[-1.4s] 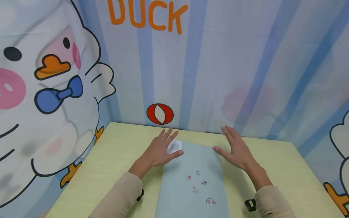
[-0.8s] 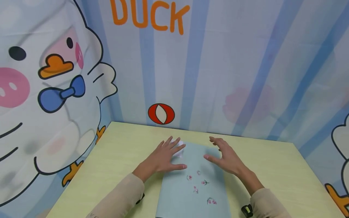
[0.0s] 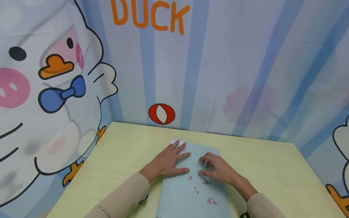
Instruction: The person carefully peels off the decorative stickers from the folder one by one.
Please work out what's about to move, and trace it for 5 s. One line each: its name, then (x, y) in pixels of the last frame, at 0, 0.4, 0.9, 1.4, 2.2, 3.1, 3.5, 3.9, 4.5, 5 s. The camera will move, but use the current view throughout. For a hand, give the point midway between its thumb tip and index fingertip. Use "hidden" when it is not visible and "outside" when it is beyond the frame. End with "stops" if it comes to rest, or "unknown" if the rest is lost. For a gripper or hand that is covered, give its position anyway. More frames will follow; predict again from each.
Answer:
right hand: (196, 163) (197, 168) (196, 170) (197, 170) (197, 171) (195, 169) (196, 169) (196, 170) (195, 170) (197, 167)

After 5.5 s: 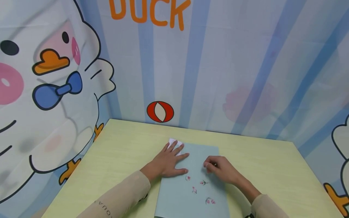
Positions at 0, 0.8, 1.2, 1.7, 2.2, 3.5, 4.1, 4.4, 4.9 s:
small pale flower sticker: (205, 168) (221, 157) (229, 153) (235, 154) (235, 152) hidden hidden (233, 155) (233, 155)
right hand: (202, 162) (216, 151) (224, 146) (228, 147) (230, 147) (224, 144) (210, 150) (205, 158) (202, 170)

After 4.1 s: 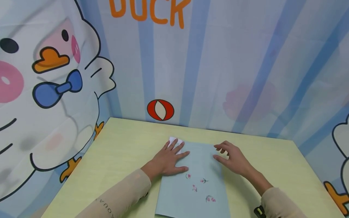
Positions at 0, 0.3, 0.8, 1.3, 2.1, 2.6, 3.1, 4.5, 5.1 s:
right hand: (210, 148) (205, 156) (202, 168) (201, 175) (201, 175) (201, 175) stops

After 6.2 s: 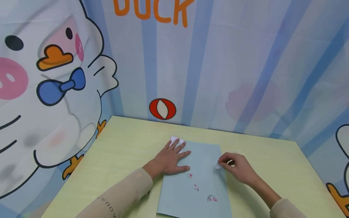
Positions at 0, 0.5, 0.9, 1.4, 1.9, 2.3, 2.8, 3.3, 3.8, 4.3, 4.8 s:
pink flower sticker with dark stem: (217, 166) (226, 153) (237, 148) (245, 148) (244, 153) (244, 153) (245, 153) (245, 154) (245, 155) (245, 155) hidden
right hand: (215, 159) (223, 148) (234, 144) (240, 143) (239, 147) (239, 148) (240, 149) (239, 149) (239, 148) (239, 146) (234, 140)

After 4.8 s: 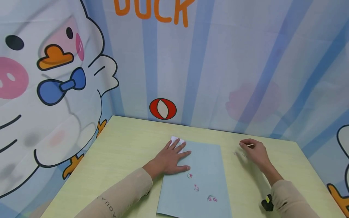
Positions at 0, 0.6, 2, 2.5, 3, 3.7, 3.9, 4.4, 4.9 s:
right hand: (235, 140) (214, 145) (193, 162) (190, 168) (187, 171) stops

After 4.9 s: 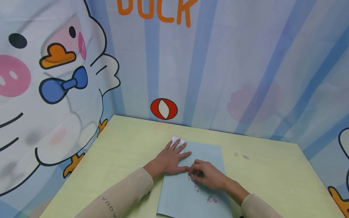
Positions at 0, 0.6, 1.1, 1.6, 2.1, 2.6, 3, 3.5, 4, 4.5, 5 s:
pink flower sticker with curved stem: (190, 177) (190, 177) (190, 177) (190, 178) (190, 178) (190, 178) (195, 175) (209, 160) (222, 154) (232, 152) (243, 149)
right hand: (188, 171) (188, 171) (188, 172) (189, 172) (189, 172) (189, 172) (193, 168) (206, 156) (218, 151) (227, 148) (238, 145)

